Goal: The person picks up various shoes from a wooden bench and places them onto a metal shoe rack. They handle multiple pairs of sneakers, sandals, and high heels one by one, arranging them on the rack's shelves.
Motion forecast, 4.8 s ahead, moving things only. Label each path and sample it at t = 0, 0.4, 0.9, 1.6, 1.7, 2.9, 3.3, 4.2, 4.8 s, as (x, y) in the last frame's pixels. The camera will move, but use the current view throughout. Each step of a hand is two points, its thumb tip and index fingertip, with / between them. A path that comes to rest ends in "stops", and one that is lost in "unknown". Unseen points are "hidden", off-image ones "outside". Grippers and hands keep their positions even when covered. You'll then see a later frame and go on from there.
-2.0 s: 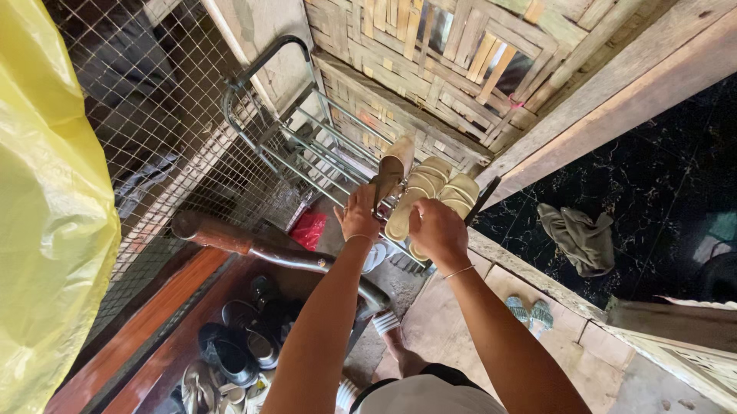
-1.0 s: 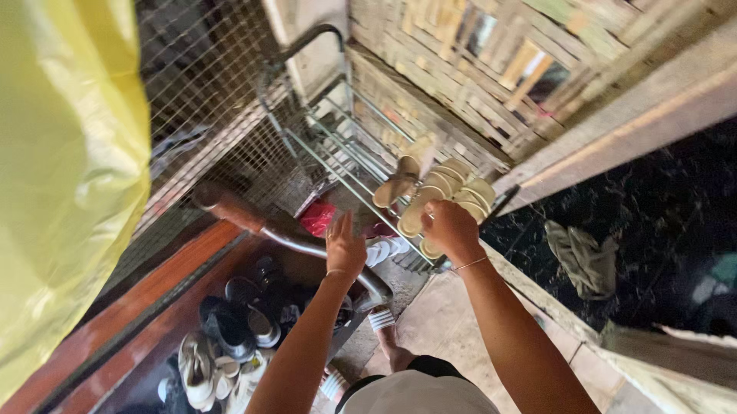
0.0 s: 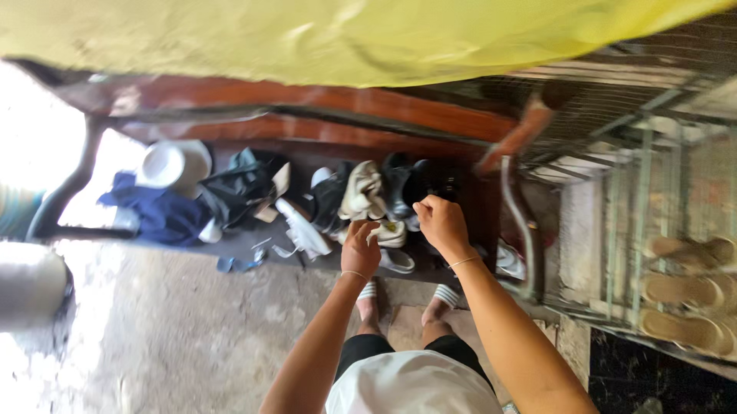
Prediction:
beige pointed-toe heel: (274, 192) (274, 192) (274, 192) (268, 195) (266, 196) (312, 173) (399, 186) (667, 206) (733, 225)
left hand: (374, 237)/(377, 226) (301, 246)/(293, 229) (249, 251)/(233, 239) (234, 264)/(226, 256) (236, 261)/(227, 252) (310, 201)/(291, 187) (375, 206)/(361, 183) (633, 235)/(623, 202) (701, 234)/(715, 219)
right hand: (413, 204)/(420, 211) (327, 210)/(338, 213) (279, 219)/(274, 208) (270, 204)/(266, 204) (266, 202)/(261, 201) (284, 205)/(278, 197) (367, 215)/(361, 187) (710, 277)/(712, 259) (736, 289)/outside

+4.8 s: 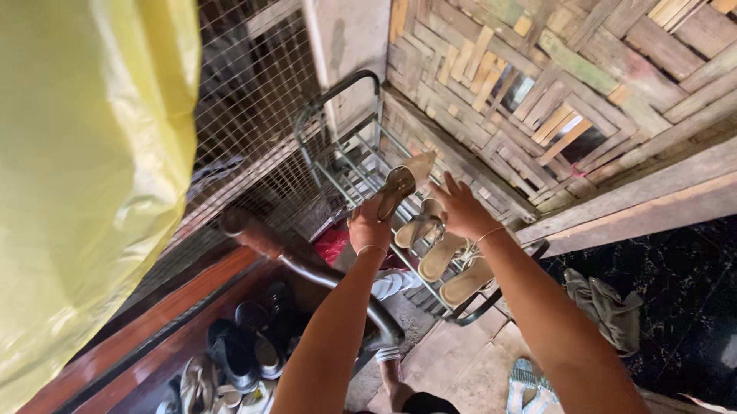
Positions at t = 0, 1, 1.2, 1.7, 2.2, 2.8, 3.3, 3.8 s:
beige pointed-toe heel: (402, 184) (412, 187) (408, 191) (410, 189) (402, 196) (426, 184) stops
left hand: (388, 210)/(381, 197) (393, 216)/(393, 193) (393, 227)/(384, 202) (393, 227)/(383, 199) (383, 236)/(375, 205) (322, 282)/(319, 279) (209, 402)/(190, 390) outside
right hand: (443, 216)/(431, 182) (444, 213)/(439, 186) (444, 211)/(439, 184) (448, 211)/(443, 180) (431, 207)/(447, 167) (337, 235)/(341, 232) (251, 322)/(244, 319) (196, 409)/(187, 407)

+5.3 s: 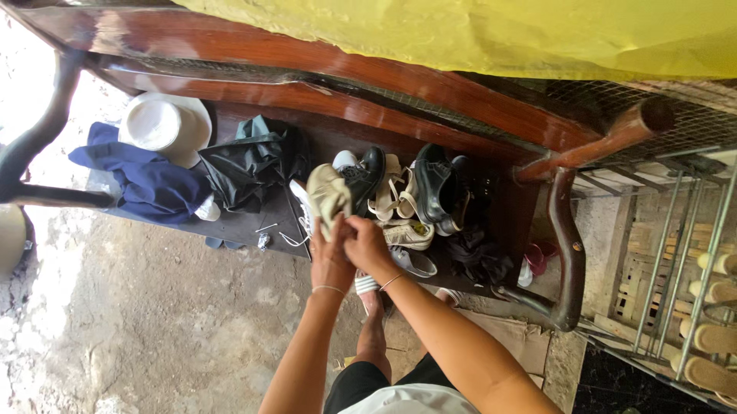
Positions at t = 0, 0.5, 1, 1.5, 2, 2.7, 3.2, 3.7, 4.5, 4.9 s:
worn beige sneaker: (329, 199) (306, 216) (327, 237) (350, 219) (437, 204) (672, 227) outside outside outside outside
worn beige sneaker: (403, 235) (388, 230) (390, 234) (414, 225) (537, 248) outside outside outside outside outside
left hand: (348, 253)/(344, 214) (331, 251)/(314, 244) (346, 275)/(331, 268) (369, 266)/(354, 253) (454, 277)/(441, 260) (697, 324)/(698, 299) outside outside outside outside
right hand: (343, 236)/(341, 229) (397, 231)/(392, 224) (408, 252)/(407, 251) (440, 247)/(433, 242) (567, 277)/(556, 255) outside outside outside outside outside

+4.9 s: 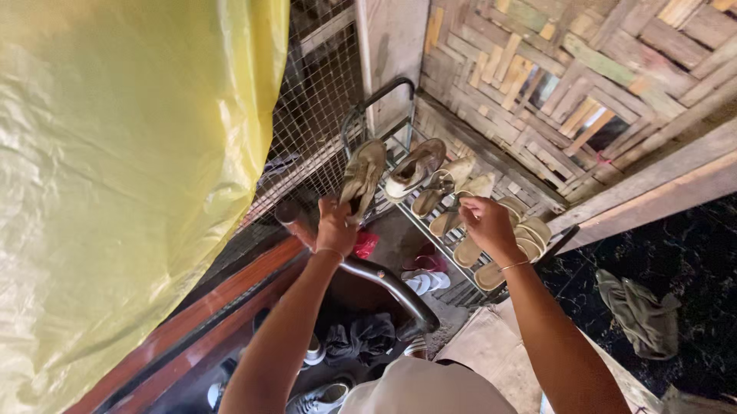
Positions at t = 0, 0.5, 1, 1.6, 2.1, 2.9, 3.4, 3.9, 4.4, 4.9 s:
worn beige sneaker: (363, 178) (390, 148) (394, 144) (395, 137) stops
cream block-heel strappy sandal: (247, 368) (247, 368) (247, 368) (247, 368) (247, 368) (247, 368) (247, 368) (257, 353) (253, 380) (237, 413)
left hand: (354, 222)/(352, 211) (369, 170)/(371, 159) (373, 165)/(381, 157) (356, 209)/(353, 185) (310, 262)/(294, 239) (207, 358)/(215, 371) outside outside outside outside
right hand: (460, 208)/(462, 199) (465, 217)/(466, 208) (466, 218)/(467, 211) (407, 215)/(408, 205) (389, 215)/(390, 197) (280, 296)/(290, 298) (262, 375)/(259, 366) (279, 389)/(273, 388) (252, 381)/(250, 383) (237, 400)/(233, 406)

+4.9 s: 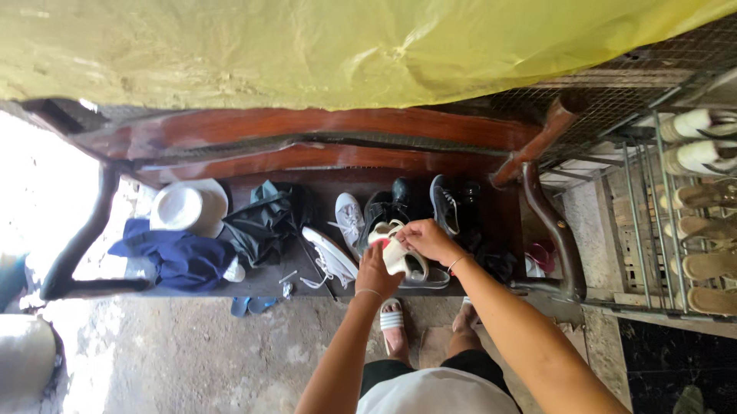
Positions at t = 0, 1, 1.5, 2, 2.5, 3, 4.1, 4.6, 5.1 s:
cream block-heel strappy sandal: (391, 247) (486, 198) (683, 243) outside outside outside outside outside outside
left hand: (402, 274)/(378, 241) (478, 229)/(470, 209) (680, 277)/(677, 246) outside outside outside outside outside outside
right hand: (405, 238)/(398, 240) (533, 220)/(533, 201) (735, 250)/(712, 235) outside outside outside outside outside outside

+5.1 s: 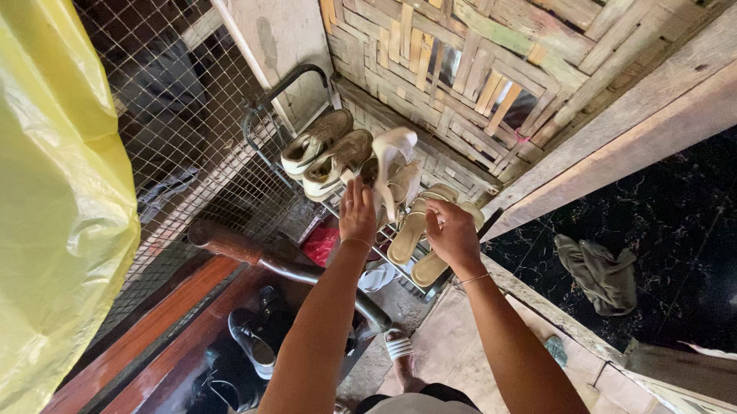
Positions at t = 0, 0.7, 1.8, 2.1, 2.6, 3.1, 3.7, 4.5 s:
cream block-heel strappy sandal: (388, 164) (389, 168) (385, 180) stops
left hand: (368, 204)/(364, 186) (380, 208)/(373, 187) (359, 231)/(361, 192) (351, 239)/(343, 209) (269, 305)/(262, 297) outside outside outside
right hand: (427, 212)/(426, 201) (425, 213)/(424, 202) (427, 213)/(425, 203) (421, 216)/(421, 208) (353, 244)/(356, 238) (198, 375)/(215, 371) outside outside

